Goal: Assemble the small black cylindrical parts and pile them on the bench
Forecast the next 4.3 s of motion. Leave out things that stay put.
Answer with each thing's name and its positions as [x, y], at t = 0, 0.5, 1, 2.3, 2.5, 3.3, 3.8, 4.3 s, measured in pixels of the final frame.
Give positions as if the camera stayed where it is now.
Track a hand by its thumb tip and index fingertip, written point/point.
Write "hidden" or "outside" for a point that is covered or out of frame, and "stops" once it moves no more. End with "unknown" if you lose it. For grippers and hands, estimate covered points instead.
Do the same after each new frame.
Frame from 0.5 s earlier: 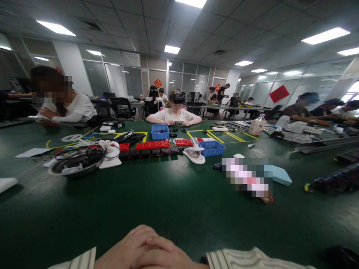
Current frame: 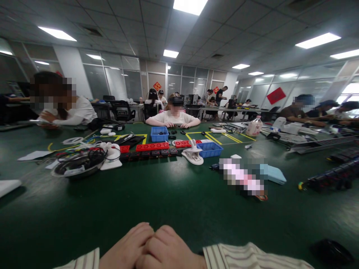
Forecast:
black cylindrical part: hidden hidden outside [124, 250] [69, 243] outside outside outside
black cylindrical part: hidden hidden hidden [172, 206] [167, 213] [166, 216] [165, 216] [161, 230]
left hand: outside/[161, 253] outside/[160, 251] outside/[160, 254] [136, 250]/[135, 231] [96, 229]/[87, 223] outside outside [167, 243]/[162, 213]
right hand: outside/[137, 260] outside outside/[139, 251] [167, 208]/[167, 198] [165, 217]/[169, 211] [163, 224]/[162, 214] [163, 224]/[162, 212] [160, 240]/[156, 220]

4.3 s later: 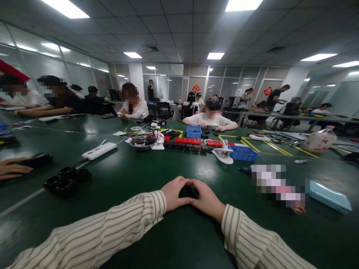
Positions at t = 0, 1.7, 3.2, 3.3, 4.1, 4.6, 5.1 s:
black cylindrical part: hidden hidden hidden [255, 233] [174, 195] [176, 189] [178, 187]
right hand: [187, 199]/[186, 186] [189, 192]/[188, 188] unknown

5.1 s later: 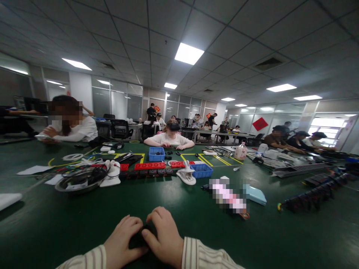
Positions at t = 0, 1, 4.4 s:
black cylindrical part: [141, 238] [144, 254] [142, 257]
left hand: [145, 248]/[145, 236] [149, 266]/[144, 252] outside/[149, 249]
right hand: [144, 234]/[145, 225] outside/[147, 245] [135, 259]/[140, 245]

